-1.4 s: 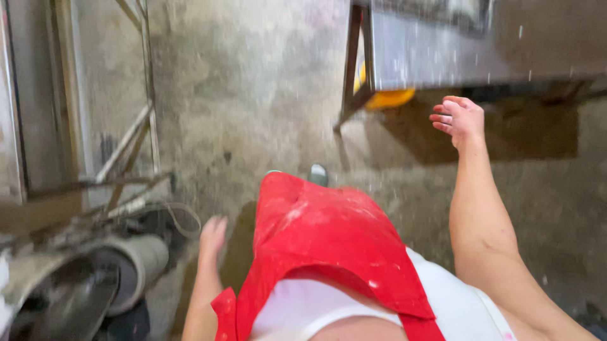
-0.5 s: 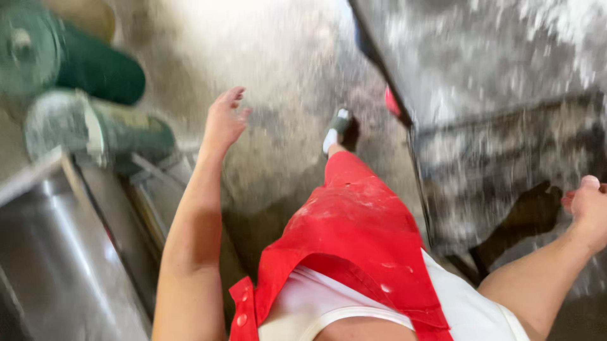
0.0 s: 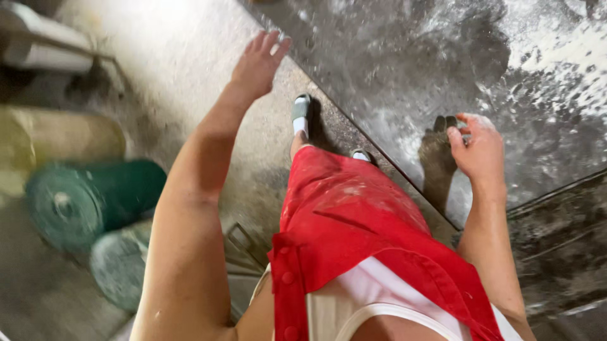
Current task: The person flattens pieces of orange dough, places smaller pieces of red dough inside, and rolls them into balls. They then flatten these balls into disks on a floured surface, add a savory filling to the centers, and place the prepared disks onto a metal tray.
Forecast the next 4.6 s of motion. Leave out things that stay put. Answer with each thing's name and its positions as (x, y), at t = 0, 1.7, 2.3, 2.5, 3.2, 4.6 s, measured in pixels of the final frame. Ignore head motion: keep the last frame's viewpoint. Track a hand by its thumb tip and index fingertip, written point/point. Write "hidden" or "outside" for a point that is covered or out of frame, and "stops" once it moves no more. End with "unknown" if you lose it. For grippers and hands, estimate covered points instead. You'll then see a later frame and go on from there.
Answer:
orange dough piece: hidden (354, 59) (321, 52) (336, 29) (423, 59) (428, 77)
left hand: (264, 73)/(285, 41) (357, 72)/(360, 52) (325, 64)/(324, 39) (339, 41)/(339, 16) (373, 57)/(391, 35) (422, 75)/(425, 61)
right hand: (454, 129)/(462, 116) outside outside (529, 73)/(535, 62) (488, 42)/(537, 33) (458, 63)/(472, 44)

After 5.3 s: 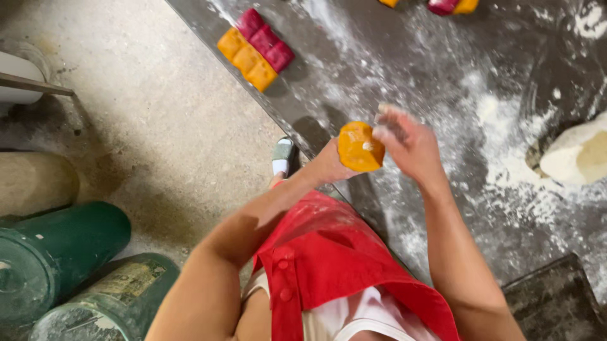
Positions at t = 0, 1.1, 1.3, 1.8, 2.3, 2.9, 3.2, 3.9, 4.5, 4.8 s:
orange dough piece: (360, 147) (323, 94) (382, 127) (442, 198) (463, 212) (482, 230) (485, 226) (476, 221) (402, 172) (388, 178)
red dough piece: (279, 56) (335, 103) (388, 137) (435, 200) (456, 211) (471, 225) (473, 219) (463, 215) (401, 170) (387, 178)
left hand: (369, 169)/(372, 137) (335, 124)/(339, 90) (377, 156)/(392, 115) (424, 225)/(455, 184) (450, 230)/(461, 189) (466, 252)/(482, 200) (470, 239)/(474, 203) (467, 234)/(485, 196) (404, 189)/(403, 163) (382, 174)/(394, 164)
right hand: (382, 131)/(386, 112) (331, 112)/(343, 86) (383, 146)/(400, 122) (445, 213)/(458, 196) (472, 229)/(480, 214) (485, 232)/(494, 221) (485, 227)/(527, 203) (500, 228)/(505, 210) (400, 191)/(403, 185) (391, 189)/(401, 179)

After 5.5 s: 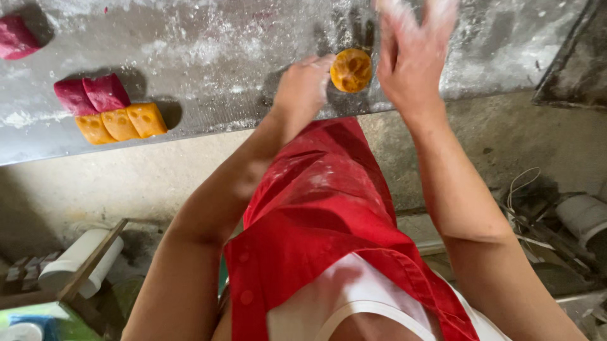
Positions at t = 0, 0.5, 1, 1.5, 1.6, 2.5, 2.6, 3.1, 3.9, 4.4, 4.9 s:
orange dough piece: (351, 71) (369, 72) outside outside outside outside (375, 8) (370, 21) (380, 8) (388, 32) (377, 38)
left hand: (321, 79)/(332, 62) (368, 84)/(364, 58) outside outside outside outside (388, 43)/outside (338, 60)/(336, 45) (415, 49)/outside (373, 53)/(356, 24) (410, 84)/(401, 30)
right hand: (379, 43)/(371, 27) (440, 25)/outside outside outside outside outside outside outside outside (434, 3)/outside (422, 19)/(414, 7)

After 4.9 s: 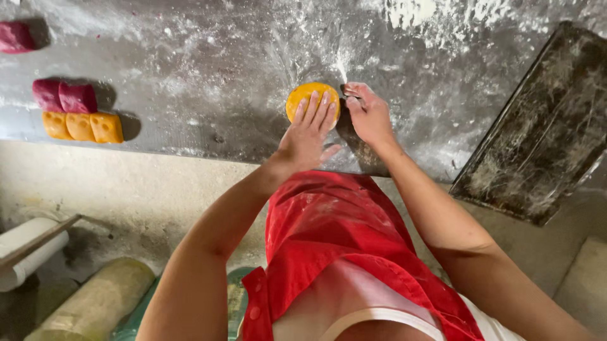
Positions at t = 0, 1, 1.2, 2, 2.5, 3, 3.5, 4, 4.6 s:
orange dough piece: (313, 106) (316, 98) (315, 97) (313, 97) (318, 94) (309, 101) (305, 104) (296, 95) (293, 97)
left hand: (337, 149)/(332, 105) (328, 147)/(340, 105) (314, 130)/(330, 91) (312, 149)/(326, 102) (312, 81)/(316, 49) (326, 136)/(331, 94) (299, 127)/(298, 89) (304, 107)/(316, 69) (250, 104)/(252, 90)
right hand: (352, 100)/(347, 90) (359, 104)/(362, 91) (335, 110)/(347, 86) (351, 117)/(353, 103) (349, 119)/(350, 111) (342, 121)/(343, 109) (354, 110)/(355, 101) (305, 113)/(323, 85) (274, 103)/(292, 65)

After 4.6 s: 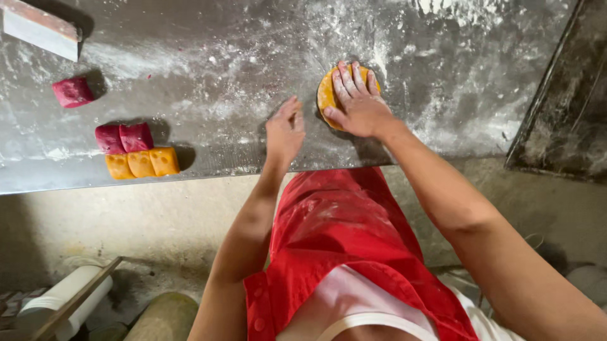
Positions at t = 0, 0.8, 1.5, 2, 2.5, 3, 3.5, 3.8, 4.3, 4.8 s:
orange dough piece: (348, 97) (344, 100) (353, 98) (347, 103) (344, 97) (348, 100) (344, 89) (345, 101) (350, 47) (342, 45)
left hand: (300, 113)/(300, 99) (280, 133)/(276, 122) (328, 94)/(318, 82) (341, 139)/(325, 124) (375, 138)/(373, 93) (307, 84)/(316, 48) (291, 100)/(285, 76) (337, 85)/(332, 69) (324, 38)/(316, 21) (333, 24)/(337, 3)
right hand: (328, 107)/(338, 68) (297, 57)/(301, 20) (388, 85)/(397, 68) (378, 69)/(386, 57) (393, 88)/(392, 73) (333, 113)/(354, 77) (314, 104)/(332, 62) (359, 91)/(372, 52) (387, 17)/outside outside

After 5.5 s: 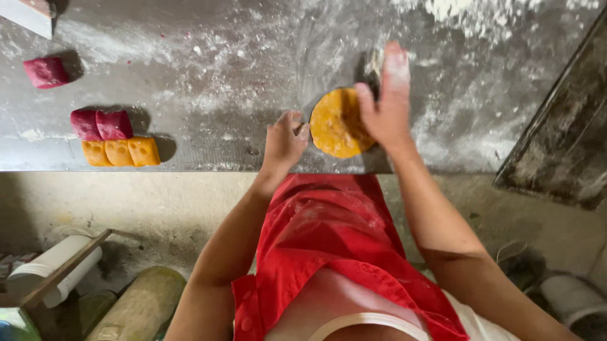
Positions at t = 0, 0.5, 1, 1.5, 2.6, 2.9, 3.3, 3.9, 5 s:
orange dough piece: (343, 123) (352, 107) (348, 102) (347, 103) (347, 102) (347, 102) (349, 96) stops
left hand: (307, 127)/(299, 113) (347, 158)/(344, 117) (352, 135)/(365, 96) (255, 121)/(251, 99) (359, 145)/(365, 104) (375, 149)/(380, 106) (371, 126)/(380, 80) (265, 119)/(261, 91) (380, 142)/(384, 96)
right hand: (364, 85)/(388, 51) (389, 112)/(389, 100) (383, 93)/(402, 64) (313, 72)/(338, 33) (412, 88)/(408, 77) (397, 119)/(395, 105) (397, 93)/(409, 69) (316, 112)/(336, 68) (398, 99)/(421, 73)

